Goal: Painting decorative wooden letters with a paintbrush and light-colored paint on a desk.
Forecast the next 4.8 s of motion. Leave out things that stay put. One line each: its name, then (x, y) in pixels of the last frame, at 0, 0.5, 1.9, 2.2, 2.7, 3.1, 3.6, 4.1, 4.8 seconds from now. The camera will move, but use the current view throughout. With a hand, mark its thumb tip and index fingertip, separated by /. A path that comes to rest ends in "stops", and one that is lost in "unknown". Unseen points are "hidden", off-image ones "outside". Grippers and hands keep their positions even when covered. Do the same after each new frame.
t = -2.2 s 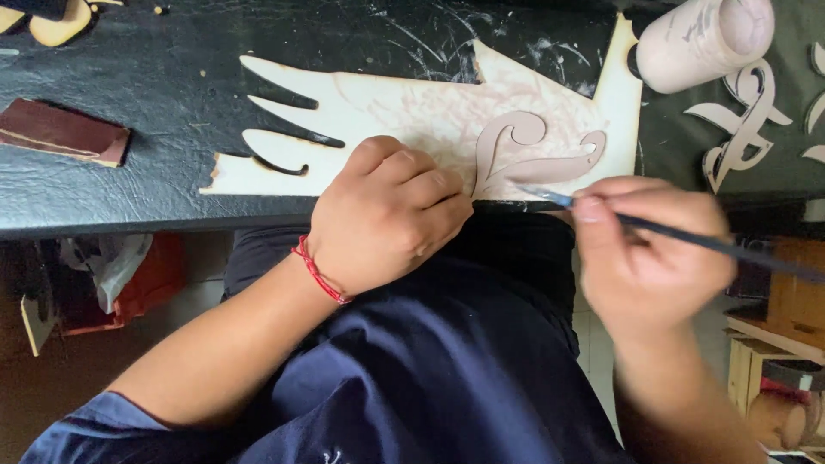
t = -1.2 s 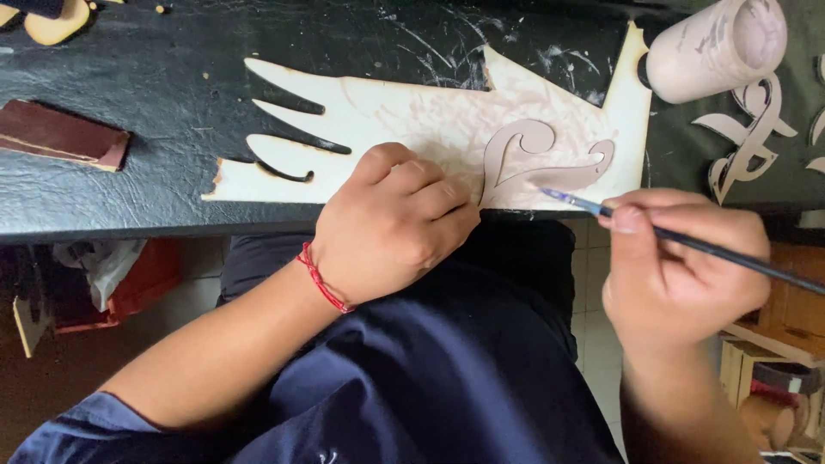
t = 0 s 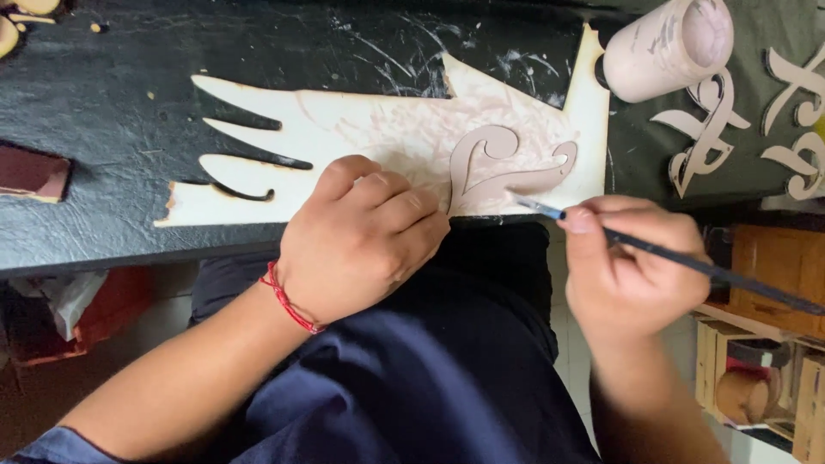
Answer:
black-handled paintbrush: (664, 253) (658, 246) (650, 263) (703, 241) (688, 236) (675, 234) (661, 226) (621, 267) (573, 290)
left hand: (451, 220)/(443, 214) (447, 234)/(441, 228) (451, 223)/(451, 218) (452, 223)/(449, 217) (452, 223)/(448, 216) (453, 224)/(448, 215) (452, 223)/(446, 216) (452, 223)/(443, 221) (443, 157)/(449, 161)
right hand: (581, 202)/(601, 216) (615, 207)/(613, 230) (583, 211)/(597, 228) (648, 193)/(647, 215) (635, 188)/(628, 205) (608, 186)/(618, 202) (590, 179)/(604, 200) (550, 212)/(562, 226) (542, 267)/(557, 264)

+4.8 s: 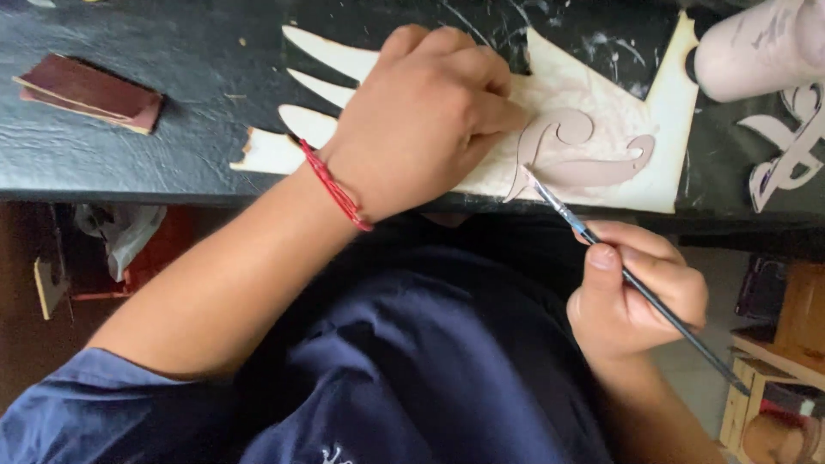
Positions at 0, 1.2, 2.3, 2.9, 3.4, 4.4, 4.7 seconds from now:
black-handled paintbrush: (634, 281) (649, 284) (657, 246) (646, 140) (637, 146) (648, 287) (671, 294)
left hand: (513, 126)/(518, 132) (495, 143)/(523, 142) (484, 137)/(510, 142) (485, 136)/(522, 140) (491, 140)/(524, 140) stops
right hand: (604, 252)/(617, 254) (627, 268)/(650, 258) (615, 226)/(612, 212) (586, 126)/(597, 133) (575, 128)/(591, 146) (605, 256)/(614, 246) (615, 244)/(603, 238)

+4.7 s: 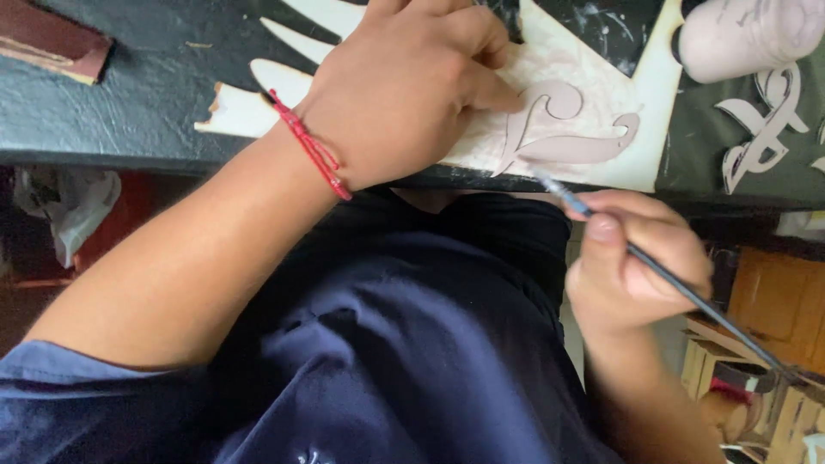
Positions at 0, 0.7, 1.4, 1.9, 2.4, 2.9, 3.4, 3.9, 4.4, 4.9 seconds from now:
black-handled paintbrush: (657, 268) (681, 265) (685, 257) (706, 66) (662, 40) (707, 55) (688, 13) (705, 24) (716, 36) (724, 73)
left hand: (487, 107)/(523, 109) (487, 103)/(524, 111) (485, 104)/(511, 107) (488, 185)/(479, 175) (504, 179)/(496, 167) stops
right hand: (606, 218)/(590, 215) (624, 216)/(615, 224) (625, 218)/(622, 216) (612, 85)/(639, 79) (571, 79)/(593, 66) (585, 74)/(625, 75) (596, 19)/(636, 31) (587, 36)/(621, 50) (584, 45)/(618, 65) (590, 83)/(620, 88)

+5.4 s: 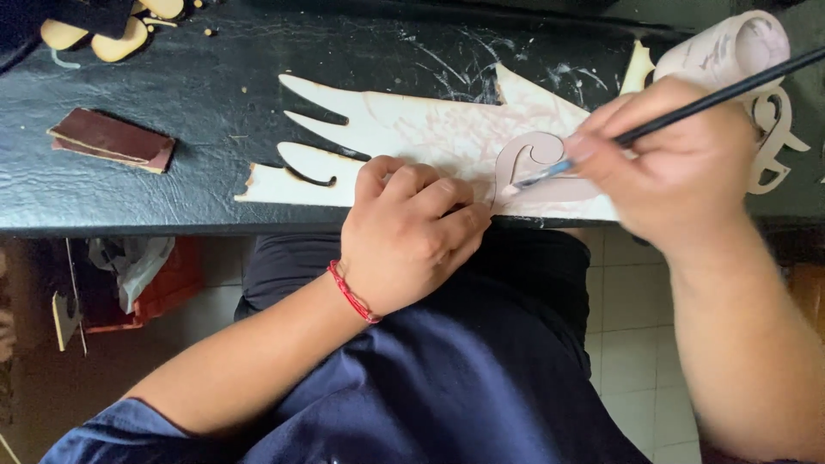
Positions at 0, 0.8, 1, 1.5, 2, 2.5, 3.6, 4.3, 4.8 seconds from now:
black-handled paintbrush: (670, 117) (702, 72) (715, 84) (726, 98) (646, 169) (704, 139) (748, 146) (715, 138) (728, 152)
right hand: (569, 120)/(601, 127) (599, 69)/(621, 91) (621, 69)/(645, 97) (641, 78)/(652, 106) (635, 155)/(651, 166) (696, 119)/(708, 136) (672, 124)/(687, 142) (636, 129)/(651, 139) (647, 137)/(656, 149)

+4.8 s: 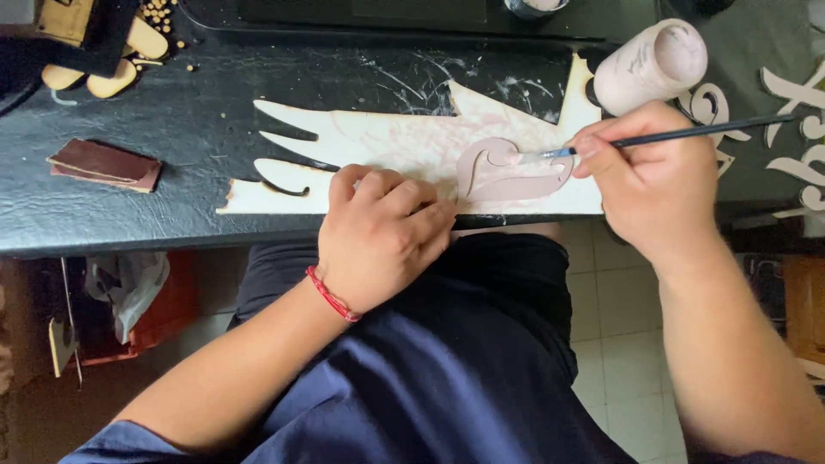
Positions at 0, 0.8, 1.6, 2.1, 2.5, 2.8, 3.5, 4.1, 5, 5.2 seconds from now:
black-handled paintbrush: (652, 138) (643, 144) (635, 150) (661, 126) (680, 95) (669, 89) (662, 74) (661, 50) (561, 118) (579, 103)
right hand: (584, 131)/(593, 141) (582, 135)/(590, 151) (575, 139)/(581, 155) (583, 128)/(592, 137) (588, 113)/(601, 120) (582, 110)/(595, 119) (573, 101)/(590, 104) (574, 78)/(590, 82) (493, 131)/(507, 128) (507, 121)/(516, 122)

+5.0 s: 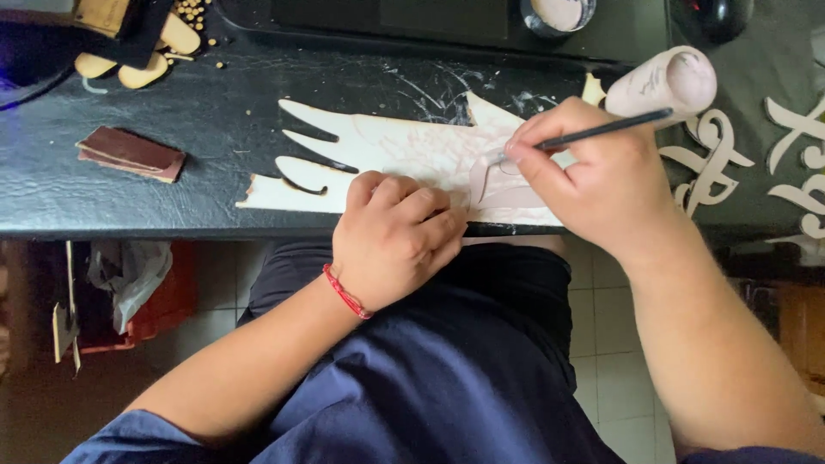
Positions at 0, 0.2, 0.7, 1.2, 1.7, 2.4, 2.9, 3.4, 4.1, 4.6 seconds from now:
black-handled paintbrush: (577, 135) (595, 122) (566, 181) (594, 193) (583, 251) (754, 363) (715, 352) (697, 341) (664, 334) (645, 331)
pale pink wooden script letter V: (514, 195) (514, 195) (514, 195) (514, 195) (514, 195) (514, 195) (514, 195) (528, 192) (551, 155) (527, 141)
left hand: (468, 227)/(462, 215) (466, 224)/(459, 215) (469, 226)/(463, 213) (468, 224)/(465, 210) (469, 227)/(469, 208) (473, 233)/(466, 213) (500, 221)/(516, 146) (502, 210)/(538, 143) (520, 189)/(606, 129) (499, 175)/(626, 145)
right hand: (511, 143)/(524, 141) (525, 135)/(534, 136) (512, 179)/(521, 177) (521, 187)/(527, 183) (511, 233)/(526, 228) (721, 334)/(749, 339) (672, 321)/(688, 327) (675, 320)/(684, 326) unknown

